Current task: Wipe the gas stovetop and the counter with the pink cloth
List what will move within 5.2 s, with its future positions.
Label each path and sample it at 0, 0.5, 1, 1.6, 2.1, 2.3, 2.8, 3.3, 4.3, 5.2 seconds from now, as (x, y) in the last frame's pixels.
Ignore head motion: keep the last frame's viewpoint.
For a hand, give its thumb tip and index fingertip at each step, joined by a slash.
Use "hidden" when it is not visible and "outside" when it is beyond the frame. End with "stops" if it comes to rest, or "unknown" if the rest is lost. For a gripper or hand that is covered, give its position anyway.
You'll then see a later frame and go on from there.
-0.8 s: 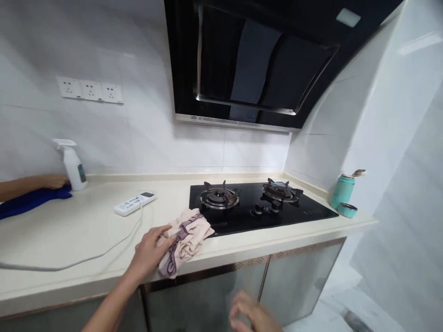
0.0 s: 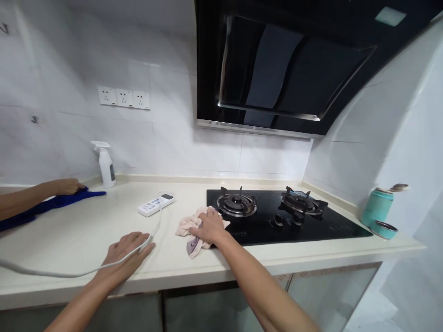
pink cloth: (198, 231) (199, 210) (197, 236) (307, 253) (210, 263) (164, 273) (240, 266) (331, 257) (174, 273) (288, 264)
left hand: (149, 245)/(149, 239) (149, 246)/(150, 243) (149, 243)/(149, 240) (150, 243)/(149, 240) (149, 240)/(148, 239) (147, 239)/(147, 237) (146, 235)/(143, 237) (146, 237)/(143, 238) (147, 239)/(144, 237) (155, 242)/(153, 226)
right hand: (189, 231)/(199, 217) (192, 208)/(204, 201) (192, 237)/(201, 226) (306, 252)/(313, 248) (204, 274)/(211, 257) (157, 302)/(166, 265) (250, 288)/(243, 257) (343, 272)/(334, 249) (173, 301)/(169, 265) (299, 280)/(286, 253)

